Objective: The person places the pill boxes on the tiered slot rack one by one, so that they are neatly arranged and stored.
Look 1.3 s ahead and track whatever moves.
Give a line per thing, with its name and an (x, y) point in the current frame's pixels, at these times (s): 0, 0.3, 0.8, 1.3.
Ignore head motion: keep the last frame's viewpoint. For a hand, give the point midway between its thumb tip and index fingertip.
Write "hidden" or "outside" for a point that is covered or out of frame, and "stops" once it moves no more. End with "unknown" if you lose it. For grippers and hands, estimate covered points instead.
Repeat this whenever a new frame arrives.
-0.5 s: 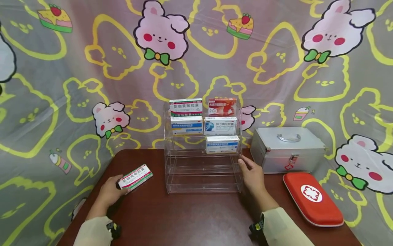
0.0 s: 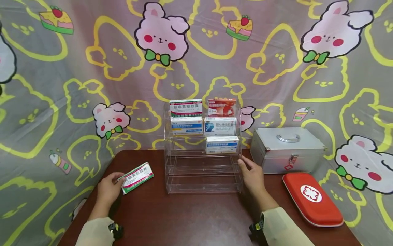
white, pink and green pill box: (136, 178) (137, 162) (170, 137) (185, 133)
left hand: (122, 177) (123, 164) (154, 140) (170, 133)

